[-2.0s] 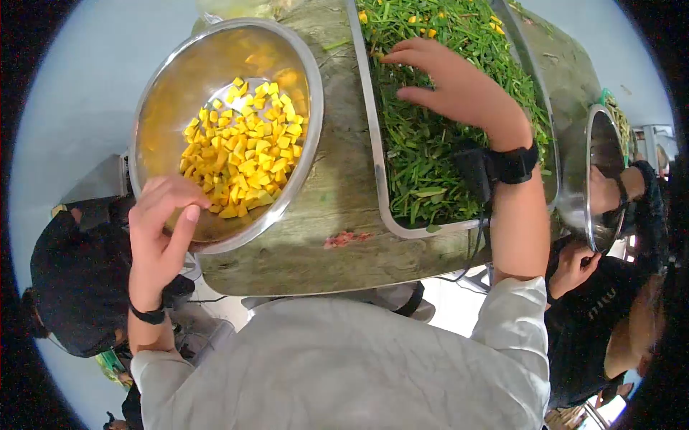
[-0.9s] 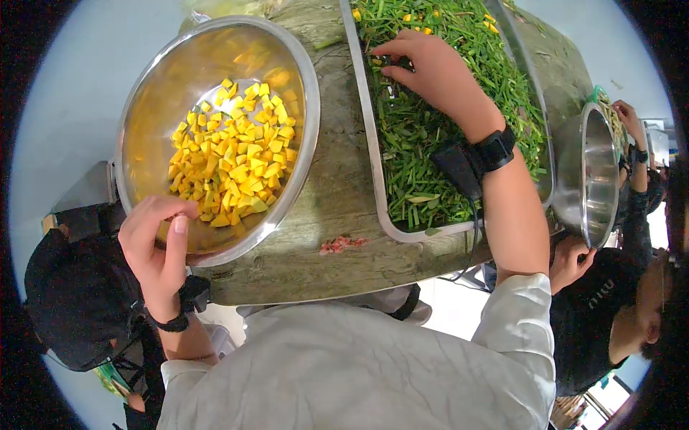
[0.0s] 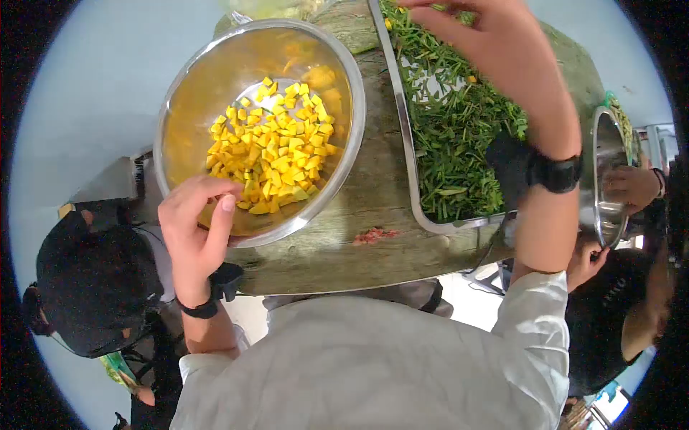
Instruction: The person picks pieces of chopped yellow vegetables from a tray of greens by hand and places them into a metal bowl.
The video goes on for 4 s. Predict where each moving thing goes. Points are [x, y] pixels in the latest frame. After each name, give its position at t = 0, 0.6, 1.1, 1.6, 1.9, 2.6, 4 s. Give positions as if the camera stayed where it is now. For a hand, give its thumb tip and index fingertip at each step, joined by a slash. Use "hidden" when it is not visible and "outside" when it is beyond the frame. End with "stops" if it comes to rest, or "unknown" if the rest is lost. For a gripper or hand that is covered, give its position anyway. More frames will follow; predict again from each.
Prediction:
yellow vegetable cube: [472, 78] [472, 78] [472, 78] [472, 78] [476, 90] hidden [452, 85]
right hand: [425, 34]/[417, 19] [483, 103]/[474, 86] [503, 115]/[496, 85] [492, 74]/[486, 66] [490, 97]/[482, 88] [461, 82]/[450, 78] [462, 83]/[449, 74]

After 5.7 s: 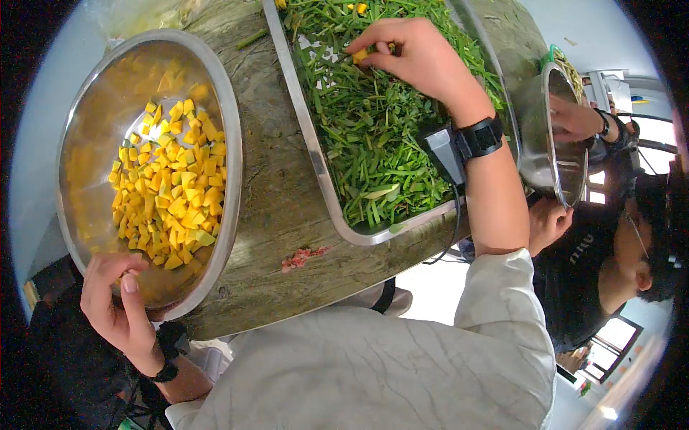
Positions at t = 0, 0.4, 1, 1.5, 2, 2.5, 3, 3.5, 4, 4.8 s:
yellow vegetable cube: [360, 55] [375, 31] outside hidden hidden hidden hidden hidden hidden hidden
yellow vegetable cube: hidden [368, 45] [281, 26] hidden hidden hidden hidden hidden hidden hidden
yellow vegetable cube: hidden hidden [387, 47] [387, 47] [387, 47] [377, 59] [368, 59] [379, 48] [390, 45] hidden
left hand: [129, 272]/[130, 261] [129, 272]/[130, 265] [128, 272]/[129, 265] [131, 272]/[130, 267] [130, 274]/[129, 267] [131, 274]/[129, 268] [132, 277]/[132, 268] [133, 277]/[130, 268] [131, 279]/[130, 271] [135, 279]/[129, 277]
right hand: [371, 62]/[358, 52] [373, 40]/[363, 28] [300, 15]/outside [405, 33]/[407, 26] [395, 45]/[396, 39] [390, 60]/[390, 50] [380, 55]/[385, 48] [384, 56]/[383, 44] [387, 56]/[382, 40] [374, 83]/[365, 62]

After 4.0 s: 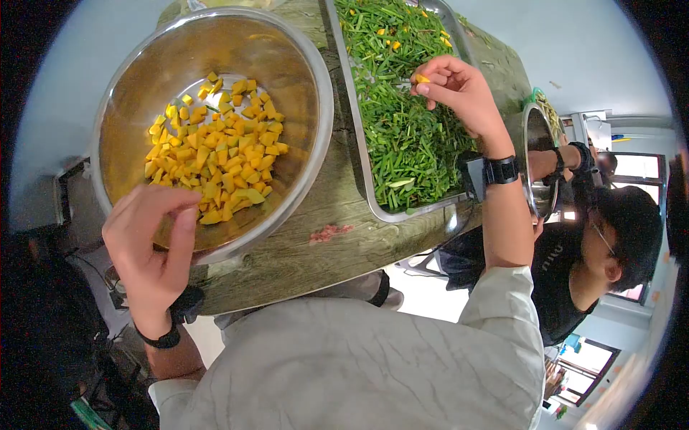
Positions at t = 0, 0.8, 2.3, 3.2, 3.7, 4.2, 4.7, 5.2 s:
yellow vegetable piece: hidden hidden hidden hidden [373, 60] [370, 28] hidden hidden
right hand: [419, 86]/[418, 74] [401, 104]/[396, 87] [377, 68]/[371, 59] [392, 61]/[386, 54] [370, 57]/[377, 56] [370, 38]/[369, 31] [392, 53]/[391, 46] [390, 45]/[393, 36]

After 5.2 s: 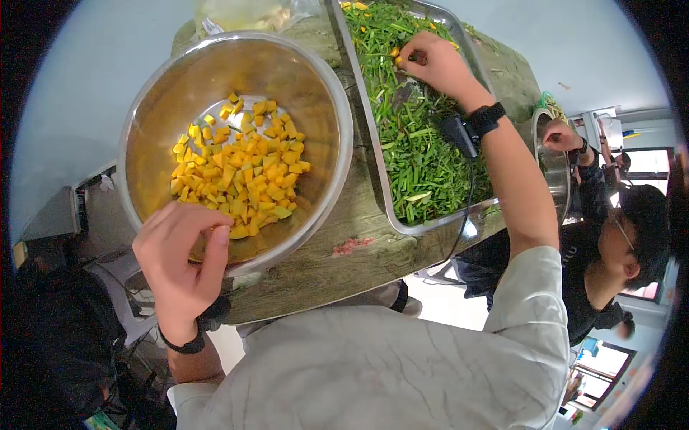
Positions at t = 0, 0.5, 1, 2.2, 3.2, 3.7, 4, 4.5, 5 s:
yellow vegetable piece: hidden hidden hidden hidden hidden [391, 113] [391, 113] [391, 113] [413, 60]
right hand: [402, 61]/[403, 52] [408, 62]/[405, 54] [409, 62]/[408, 54] [400, 49]/[398, 44] [346, 33]/[341, 30] [416, 115]/[407, 102] [402, 103]/[398, 88] [403, 107]/[402, 100] [412, 63]/[412, 59]

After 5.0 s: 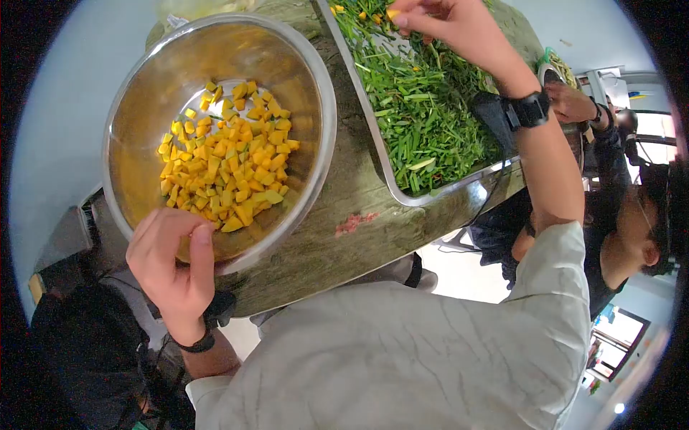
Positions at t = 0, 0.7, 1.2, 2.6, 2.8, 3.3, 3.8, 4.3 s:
yellow vegetable piece: hidden hidden hidden [410, 36] [280, 93] hidden hidden hidden
right hand: [396, 19]/[395, 16] [416, 58]/[417, 58] [429, 69]/[422, 62] [418, 42]/[418, 32] [345, 41]/[338, 30] [376, 19]/[381, 15] [381, 22]/[381, 17] outside

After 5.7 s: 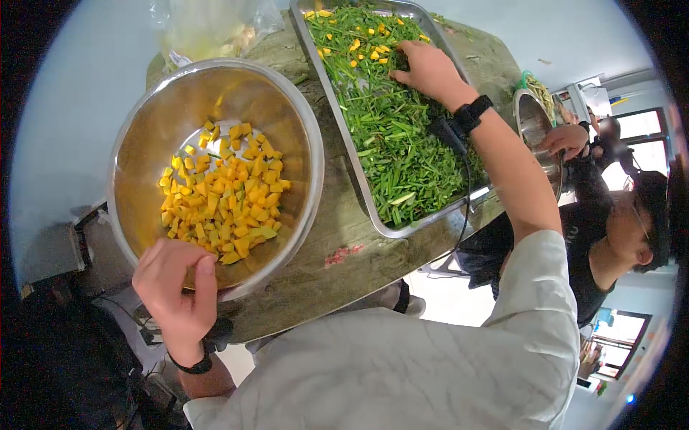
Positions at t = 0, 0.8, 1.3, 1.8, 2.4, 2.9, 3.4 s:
yellow vegetable cube: hidden [406, 89] [402, 90] [377, 72] hidden hidden hidden
right hand: [392, 73]/[403, 53] [415, 85]/[415, 79] [410, 88]/[408, 81] [385, 78]/[379, 71] [374, 68]/[361, 48] [381, 66]/[375, 60] [383, 63]/[381, 53]

